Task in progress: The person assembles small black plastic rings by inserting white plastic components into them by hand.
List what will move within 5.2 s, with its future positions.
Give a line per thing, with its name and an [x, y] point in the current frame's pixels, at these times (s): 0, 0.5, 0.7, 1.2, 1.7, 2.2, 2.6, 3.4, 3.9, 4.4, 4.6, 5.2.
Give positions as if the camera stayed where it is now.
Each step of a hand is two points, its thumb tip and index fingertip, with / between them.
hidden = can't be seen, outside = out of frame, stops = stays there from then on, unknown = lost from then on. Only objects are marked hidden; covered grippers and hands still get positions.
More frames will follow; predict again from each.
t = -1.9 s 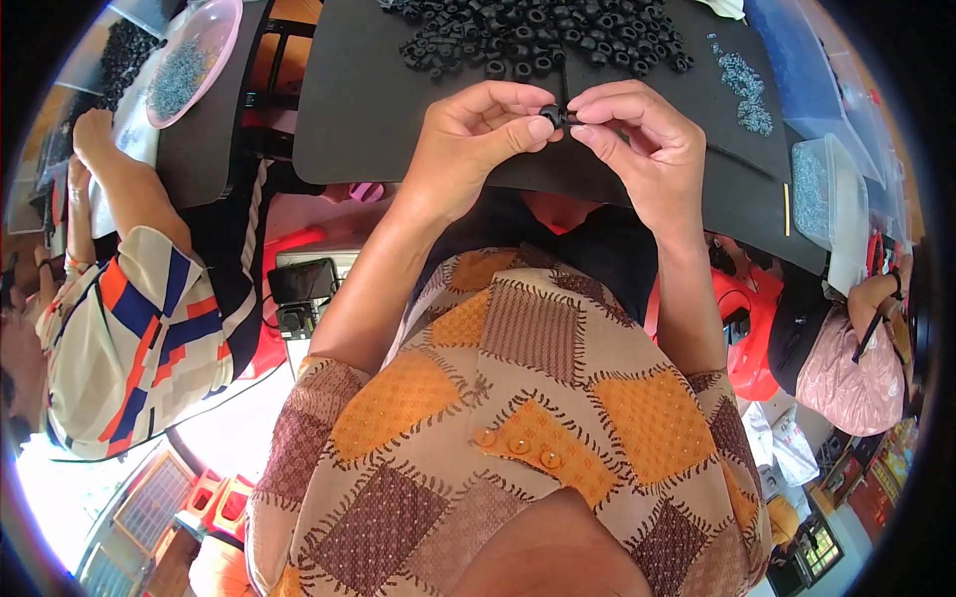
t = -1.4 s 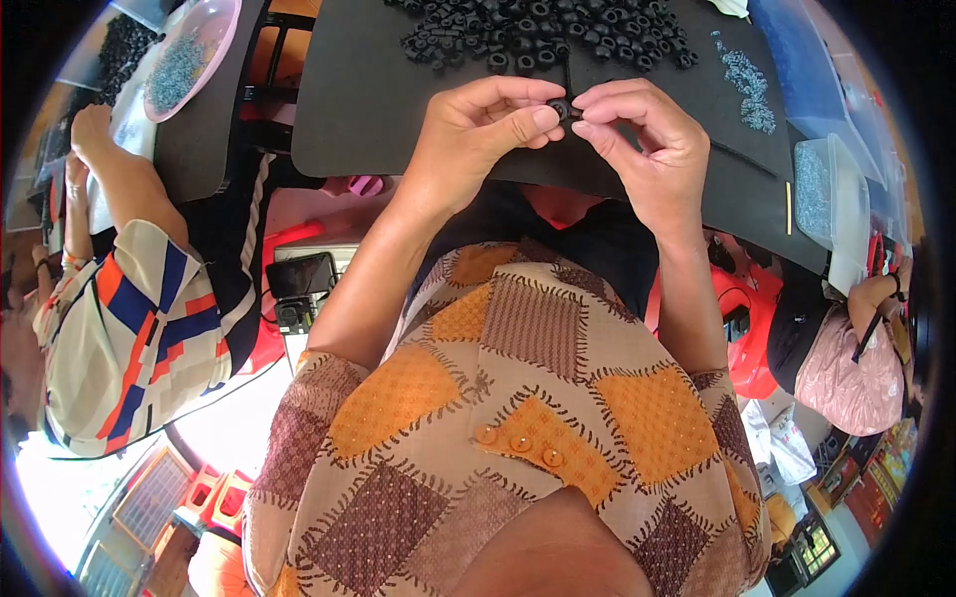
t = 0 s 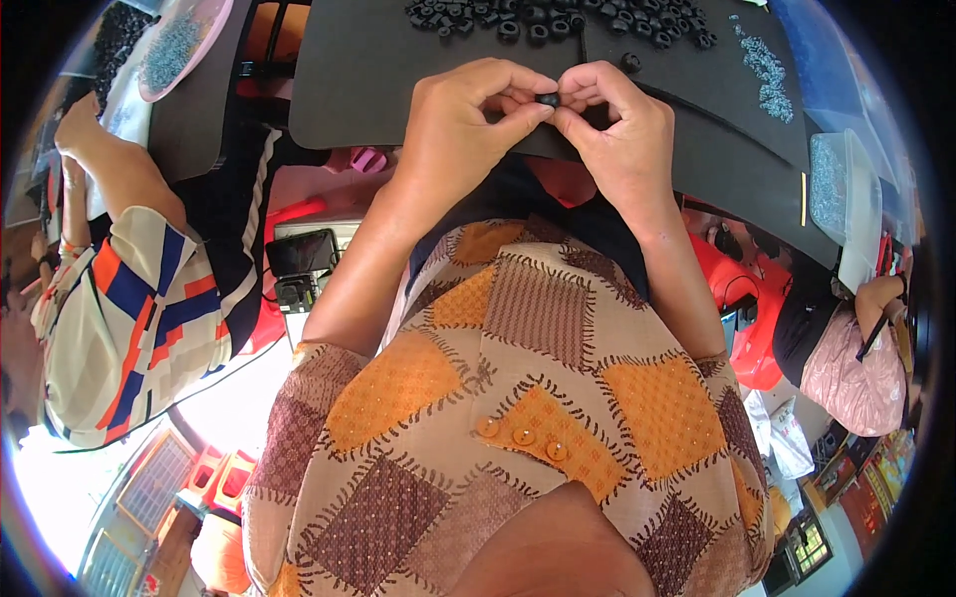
black plastic ring: [547, 100] [547, 106] [553, 101] [556, 104] [558, 104] [561, 105] [564, 105] [575, 101] hidden hidden hidden hidden
black plastic ring: [630, 63] [630, 63] [630, 63] [630, 63] [630, 63] [630, 63] [630, 63] [630, 63] [630, 63] [630, 63] [630, 63] [600, 56]
left hand: [540, 110]/[545, 86] [549, 112]/[554, 93] [556, 108]/[557, 87] [560, 115]/[552, 95] [559, 130]/[556, 112] [552, 126]/[550, 109] [562, 116]/[556, 111] [559, 98]/[567, 108] [544, 78]/[558, 78] [551, 68]/[548, 105] [598, 69]/[590, 50] [598, 73]/[600, 50]
right hand: [551, 108]/[562, 89] [560, 110]/[574, 95] [564, 107]/[575, 97] [590, 87]/[594, 90] [590, 118]/[603, 159] [573, 97]/[597, 141] [592, 119]/[600, 88] [571, 120]/[575, 83] unknown

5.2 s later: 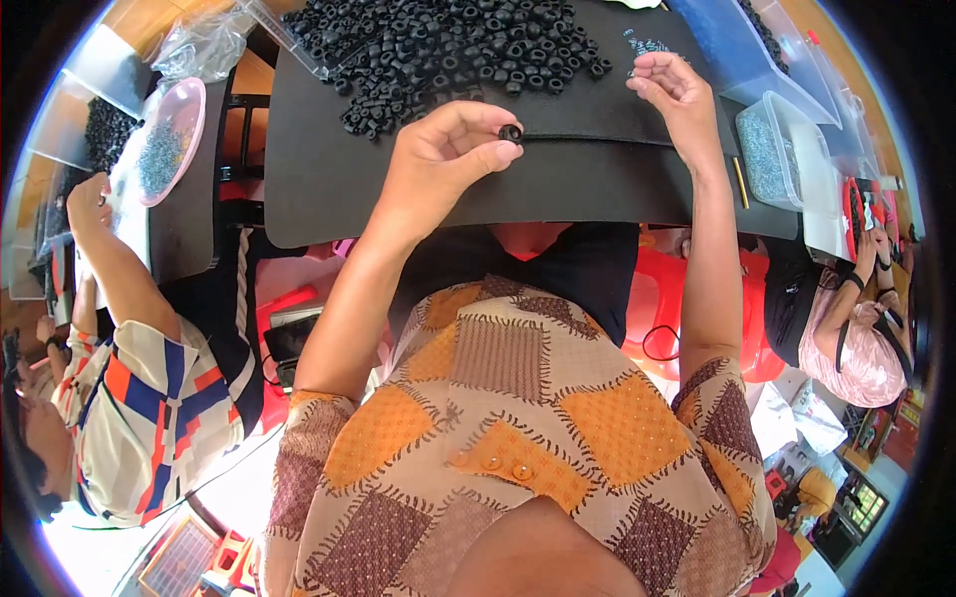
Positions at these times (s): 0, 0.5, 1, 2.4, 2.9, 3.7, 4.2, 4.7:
black plastic ring: [511, 134] [469, 136] [463, 132] [469, 154] [434, 188] [359, 168] [443, 160] [450, 163]
tiny metal spring: [630, 76] [512, 116] [499, 121] [476, 153] hidden hidden hidden hidden
small black plastic insert: hidden hidden hidden hidden hidden [413, 129] [470, 158] [469, 164]
left hand: [512, 151]/[511, 127] [455, 147]/[473, 116] [451, 141]/[463, 112] [478, 171]/[464, 139] [444, 198]/[430, 177] [370, 181]/[356, 154] [442, 176]/[436, 141] [449, 182]/[444, 151]
right hand: [636, 81]/[634, 65] [525, 116]/[519, 103] [511, 124]/[513, 103] [493, 152]/[492, 138] [445, 187]/[450, 177] [420, 139]/[408, 127] [483, 162]/[479, 148] [477, 175]/[477, 160]

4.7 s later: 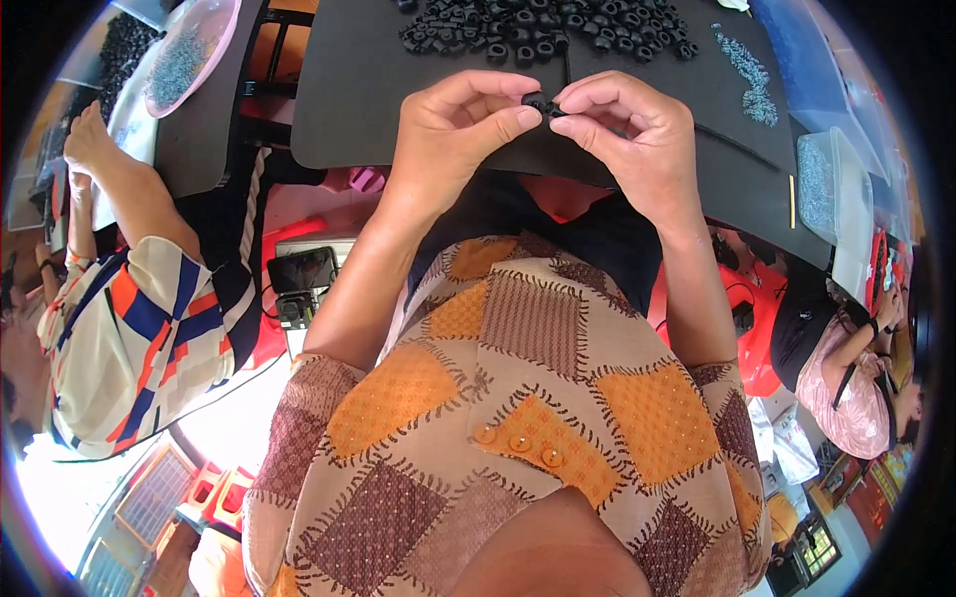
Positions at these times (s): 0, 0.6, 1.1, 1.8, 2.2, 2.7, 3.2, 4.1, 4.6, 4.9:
black plastic ring: [535, 103] [543, 114] [543, 125] [540, 125] [539, 125] [538, 120] [537, 114] hidden hidden hidden
left hand: [527, 122]/[528, 91] [537, 124]/[539, 103] [539, 133]/[544, 116] [535, 131]/[529, 110] [534, 136]/[527, 117] [521, 131]/[511, 113] [529, 118]/[534, 115] [536, 118]/[551, 110] [524, 107]/[540, 127] [536, 112]/[549, 125]
right hand: [559, 122]/[563, 107] [553, 125]/[562, 113] [551, 135]/[566, 119] [539, 123]/[551, 119] [596, 68]/[584, 107] [501, 108]/[512, 144] [544, 134]/[535, 90] unknown

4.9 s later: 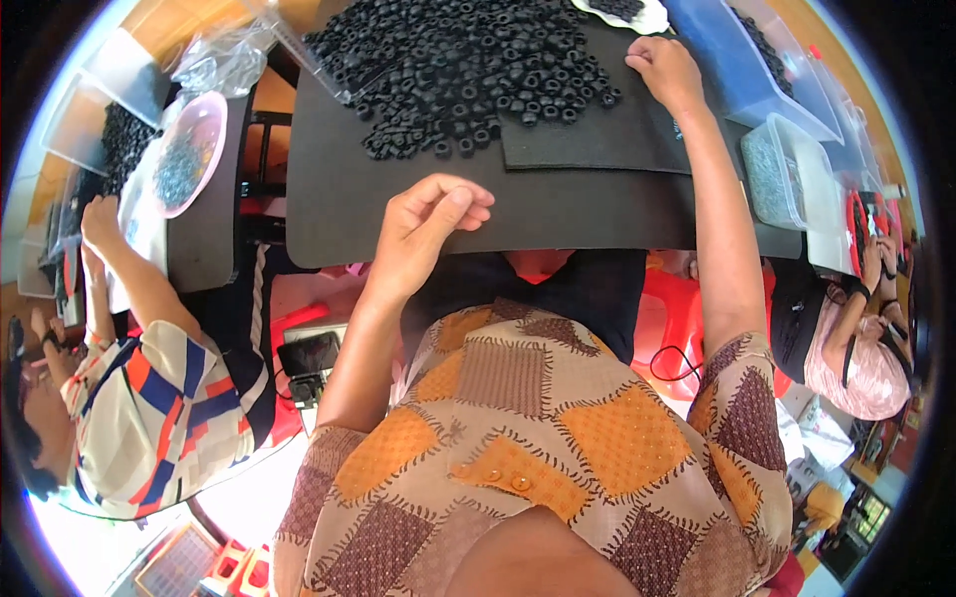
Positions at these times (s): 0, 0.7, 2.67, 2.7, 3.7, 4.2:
black plastic ring: hidden [444, 171] [372, 187] [372, 186] [469, 183] [479, 193]
tiny metal spring: [627, 55] [567, 165] hidden hidden hidden hidden
small black plastic insert: hidden hidden [438, 138] [439, 135] [507, 173] [498, 196]
left hand: [462, 190]/[480, 197] [448, 178]/[442, 156] [357, 200]/[357, 179] [358, 200]/[358, 178] [458, 199]/[460, 170] [466, 204]/[472, 177]
right hand: [627, 56]/[635, 56] [574, 166]/[577, 159] [446, 143]/[432, 128] [447, 139]/[434, 125] [508, 180]/[502, 162] [509, 203]/[505, 187]

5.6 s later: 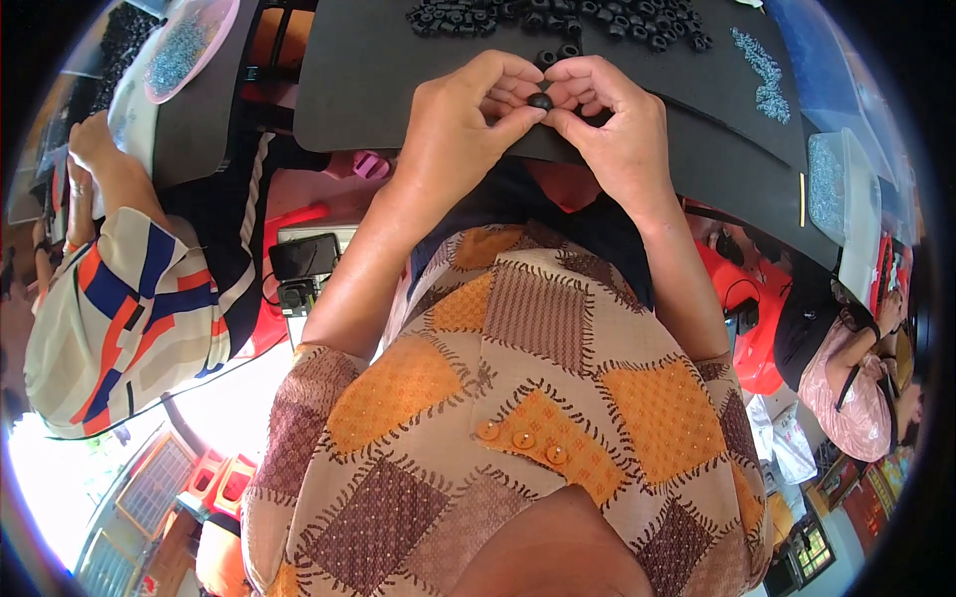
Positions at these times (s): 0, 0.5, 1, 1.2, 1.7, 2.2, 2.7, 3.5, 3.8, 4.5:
black plastic ring: [539, 101] [533, 85] [540, 84] [541, 86] [544, 92] [545, 84] [538, 72] [525, 75] [531, 91] [536, 86]
left hand: [537, 110]/[534, 81] [535, 99]/[532, 70] [533, 98]/[526, 78] [527, 105]/[520, 86] [534, 101]/[529, 85] [536, 99]/[528, 82] [525, 78]/[527, 83] [509, 65]/[515, 44] [520, 85]/[520, 53] [533, 85]/[524, 57]
right hand: [553, 110]/[551, 80] [545, 91]/[550, 83] [596, 36]/[598, 77] [526, 57]/[524, 79] [712, 24]/[697, 85] [552, 98]/[544, 64] [537, 93]/[532, 58] [523, 95]/[515, 55] [518, 111]/[522, 71] [528, 105]/[532, 73]

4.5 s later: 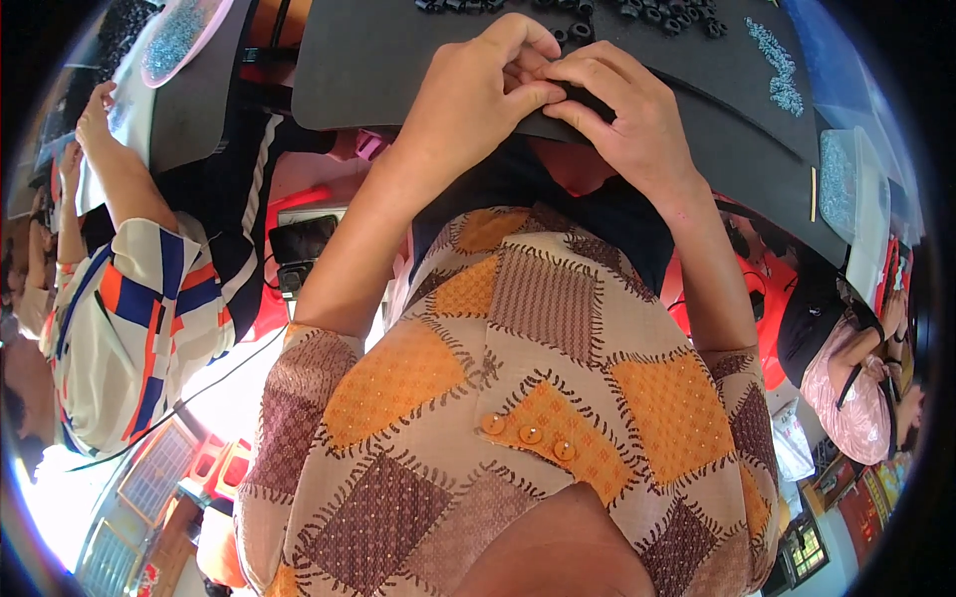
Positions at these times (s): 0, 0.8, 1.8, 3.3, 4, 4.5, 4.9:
pile of tiny bluish metal springs: [777, 69] [777, 69] [777, 69] [777, 69] [770, 62] [778, 60] [759, 58]
left hand: [558, 89]/[549, 59] [564, 89]/[567, 30] [566, 101]/[576, 28] [554, 73]/[567, 70] [532, 52]/[557, 83] [533, 54]/[559, 84] unknown
right hand: [552, 108]/[557, 78] [603, 60]/[624, 98] [635, 90]/[626, 103] unknown

